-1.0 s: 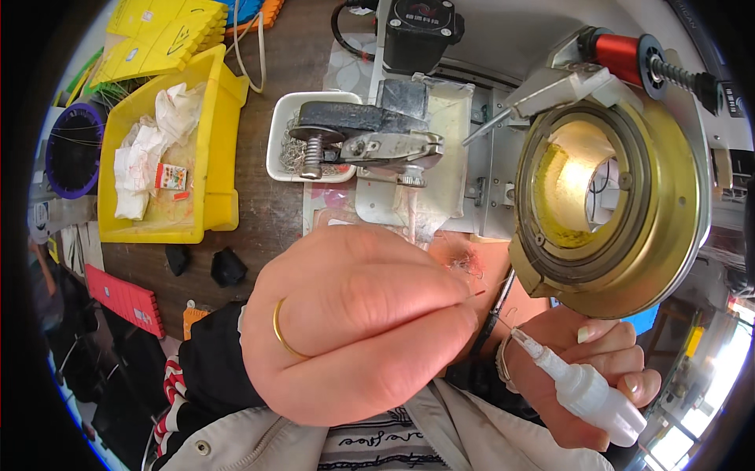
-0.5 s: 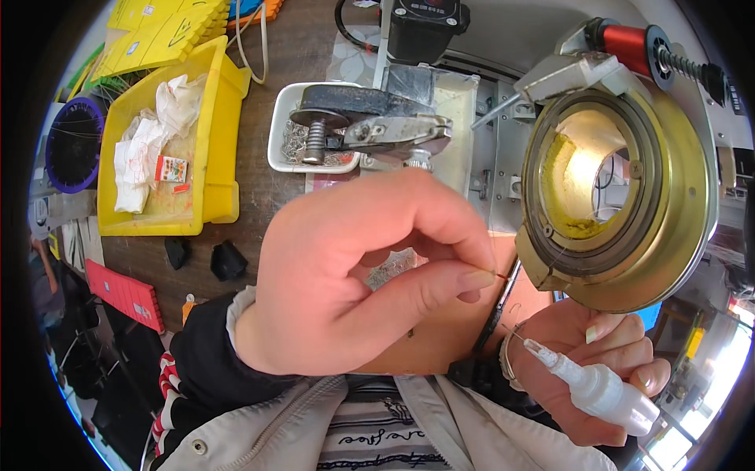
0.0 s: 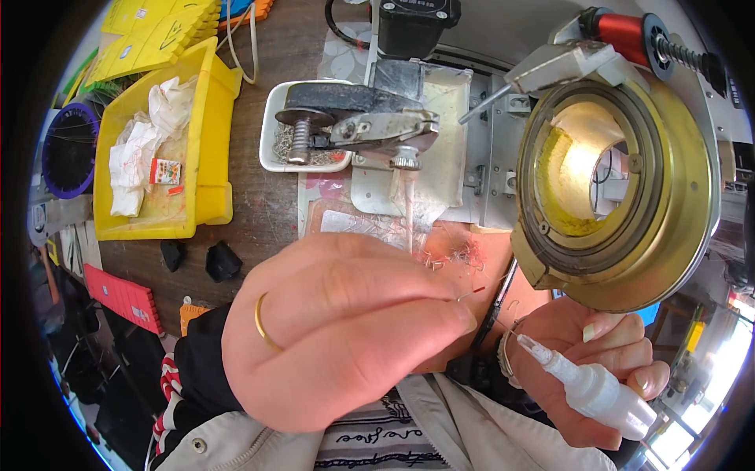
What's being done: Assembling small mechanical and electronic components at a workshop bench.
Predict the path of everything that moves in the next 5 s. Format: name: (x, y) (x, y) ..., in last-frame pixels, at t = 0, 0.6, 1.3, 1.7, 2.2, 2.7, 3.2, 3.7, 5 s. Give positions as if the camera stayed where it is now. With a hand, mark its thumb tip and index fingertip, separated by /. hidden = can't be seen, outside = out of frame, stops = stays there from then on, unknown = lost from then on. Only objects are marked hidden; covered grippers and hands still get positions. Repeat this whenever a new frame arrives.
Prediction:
white plastic glue bottle: (600, 397) (598, 394) (591, 393) (590, 393) (595, 393) (592, 390) (617, 388) (587, 456) (419, 318)
small metal hook with red wrapping: (466, 296) (473, 294) (481, 293) (482, 294) (488, 293) (485, 290) (474, 257) (460, 223) (480, 218)
purple lighter: hidden hidden hidden hidden hidden hidden hidden (640, 378) (588, 254)
left hand: (423, 304)/(454, 311) (432, 305)/(428, 286) (441, 311)/(461, 310) (440, 316)/(462, 315) (447, 314)/(466, 313) (443, 309)/(462, 308) (426, 295)/(463, 306) (429, 234)/(437, 241) (447, 228)/(443, 226)
right hand: (590, 464)/(639, 381) (589, 460)/(638, 376) (589, 463)/(637, 387) (576, 465)/(629, 382) (595, 460)/(639, 385) (597, 454)/(633, 380) (608, 459)/(656, 380) (555, 444)/(591, 418) (586, 271)/(599, 260)

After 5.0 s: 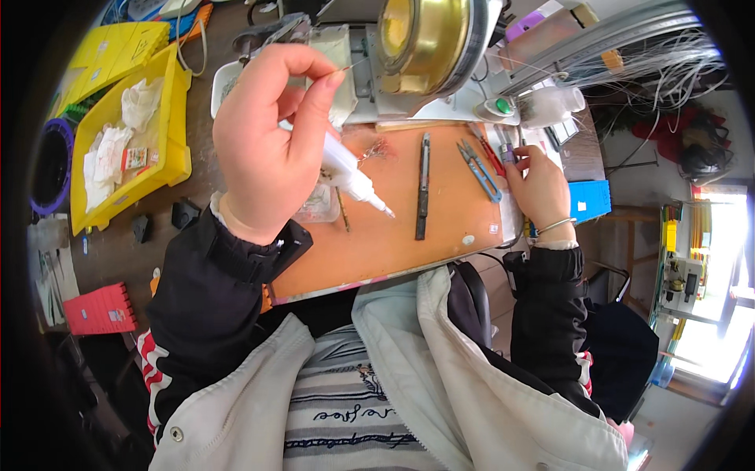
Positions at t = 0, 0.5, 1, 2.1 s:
purple lighter: (508, 154) (482, 207) (422, 253) hidden
right hand: (510, 166)/(520, 155) (468, 225)/(459, 196) (429, 221)/(417, 275) unknown

